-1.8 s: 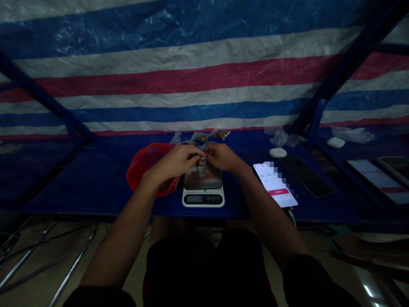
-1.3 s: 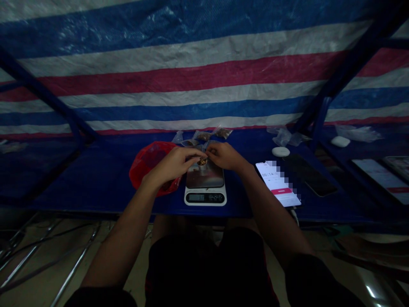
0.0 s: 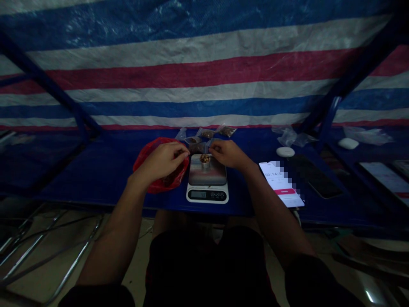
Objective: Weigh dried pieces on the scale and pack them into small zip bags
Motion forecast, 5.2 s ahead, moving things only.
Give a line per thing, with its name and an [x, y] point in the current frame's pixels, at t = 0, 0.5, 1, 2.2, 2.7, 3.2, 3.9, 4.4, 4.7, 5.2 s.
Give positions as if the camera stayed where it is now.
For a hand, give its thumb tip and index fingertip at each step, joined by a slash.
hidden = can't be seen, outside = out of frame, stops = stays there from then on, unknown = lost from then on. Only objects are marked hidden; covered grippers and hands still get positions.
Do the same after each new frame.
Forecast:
red plastic bag: [158, 163] [161, 162] [157, 163] [149, 166] stops
left hand: [189, 154]/[190, 158] [144, 175]/[153, 177] [162, 175]/[158, 178] [168, 169]/[172, 171] [180, 164]/[184, 165] [207, 158]/[211, 158] [208, 160]/[212, 158] [193, 151]/[197, 152] [182, 152]/[183, 161] [180, 144]/[187, 139]
right hand: [211, 150]/[210, 154] [210, 151]/[210, 154] [210, 151]/[210, 155] [210, 151]/[210, 155] [210, 151]/[210, 155] [211, 151]/[210, 154] [211, 151]/[210, 154] [213, 161]/[213, 164] [214, 170]/[213, 173] [206, 154]/[204, 155]

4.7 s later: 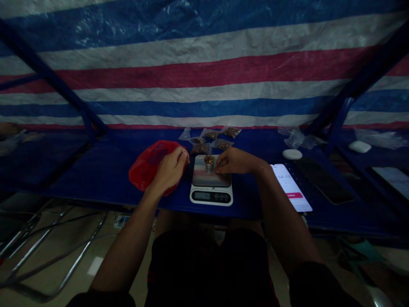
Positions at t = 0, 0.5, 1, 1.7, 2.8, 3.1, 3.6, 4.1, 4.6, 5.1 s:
small clear plastic cup: [210, 163] [210, 163] [210, 163] [210, 163] [212, 158] [211, 156] [210, 156] [206, 147] [210, 140] [210, 165]
small clear zip bag: [197, 141] [197, 141] [197, 141] [177, 140] [200, 159] [199, 157] [199, 156] [195, 151] [187, 148] [187, 152]
left hand: [186, 152]/[187, 161] [184, 144]/[191, 139] [193, 142]/[193, 139] [180, 138]/[182, 139] [205, 169]/[205, 151] [206, 168]/[206, 151] [207, 166]/[208, 155] [206, 162]/[204, 139] [198, 155]/[193, 136] [196, 157]/[190, 143]
right hand: [218, 171]/[217, 174] [211, 155]/[208, 156] [211, 149]/[207, 152] [217, 153]/[211, 150] [210, 163]/[210, 158] [208, 162]/[208, 154] [205, 162]/[203, 156] [201, 153]/[199, 140] [209, 149]/[208, 133] [208, 166]/[204, 155]

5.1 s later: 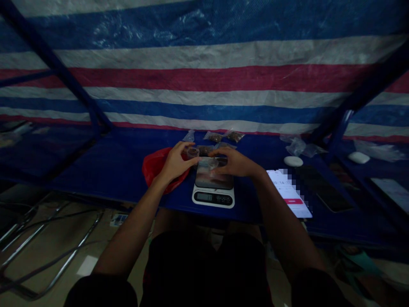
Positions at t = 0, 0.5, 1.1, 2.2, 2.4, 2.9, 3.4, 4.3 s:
small clear zip bag: [191, 153] [193, 152] [198, 140] [202, 142] [201, 143] [199, 144] [197, 143] [214, 144]
left hand: [200, 158]/[195, 145] [199, 157]/[196, 147] [211, 149]/[202, 139] [202, 137]/[205, 141] [204, 139]/[206, 142] [206, 141]/[208, 142] [201, 137]/[206, 140] [152, 165]/[136, 159]
right hand: [211, 168]/[207, 157] [214, 157]/[212, 158] [206, 138]/[203, 137] [213, 139]/[214, 143] [212, 140]/[213, 144] [209, 141]/[210, 144] [208, 140]/[209, 143] [212, 146]/[209, 142]

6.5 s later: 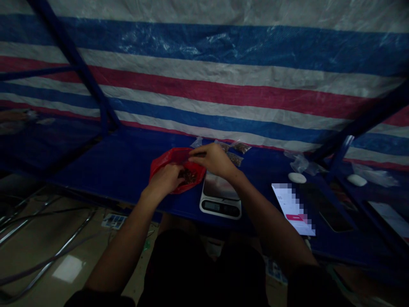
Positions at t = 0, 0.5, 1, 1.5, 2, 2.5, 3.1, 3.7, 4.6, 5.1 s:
left hand: [182, 178]/[184, 176] [182, 176]/[186, 176] [183, 174]/[185, 175] [183, 173]/[186, 173] [207, 168]/[211, 167] [224, 173]/[227, 173] [221, 170]/[231, 166] [211, 169]/[212, 170] [192, 176]/[196, 176] [192, 177]/[196, 181]
right hand: [190, 159]/[187, 157] [216, 167]/[214, 163] [218, 171]/[215, 167] [219, 169]/[216, 168] [227, 154]/[225, 164] [229, 155]/[226, 162] [227, 161]/[223, 160] [217, 171]/[215, 172] [222, 161]/[222, 167] [222, 162]/[223, 168]

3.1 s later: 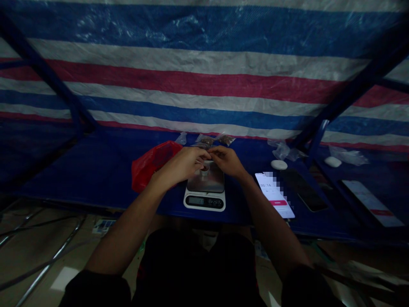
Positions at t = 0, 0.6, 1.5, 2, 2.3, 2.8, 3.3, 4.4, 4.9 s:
left hand: [203, 165]/[212, 160] [193, 165]/[195, 166] [175, 174]/[180, 173] [175, 175]/[180, 178] [172, 172]/[177, 173] [203, 169]/[209, 170] [155, 175]/[163, 177] [172, 168]/[174, 171] [184, 172]/[188, 172]
right hand: [209, 155]/[205, 154] [200, 166]/[199, 167] [202, 156]/[204, 161] [203, 156]/[205, 162] [205, 156]/[206, 162] stops

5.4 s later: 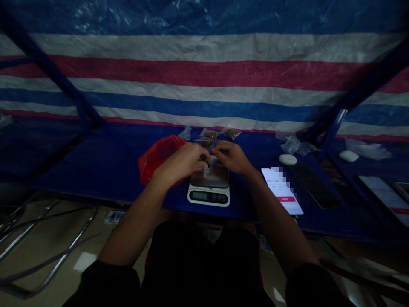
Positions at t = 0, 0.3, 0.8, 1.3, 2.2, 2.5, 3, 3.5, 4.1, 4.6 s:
red plastic bag: [162, 159] [162, 159] [162, 159] [165, 167] [153, 163] [152, 169] [141, 167] stops
left hand: [207, 165]/[212, 164] [212, 163]/[215, 163] [206, 156]/[213, 158] [163, 156]/[160, 160] [145, 147]/[146, 148] [156, 155]/[147, 136] [175, 172]/[174, 168] [176, 173]/[179, 175] [173, 169]/[179, 171] [200, 161]/[204, 159]
right hand: [211, 150]/[212, 157] [211, 150]/[212, 156] [212, 150]/[213, 157] [202, 150]/[197, 150] [174, 171]/[172, 168] [176, 168]/[172, 168] [181, 165]/[177, 168] [207, 159]/[202, 165] [209, 164]/[204, 169] [209, 153]/[201, 158]

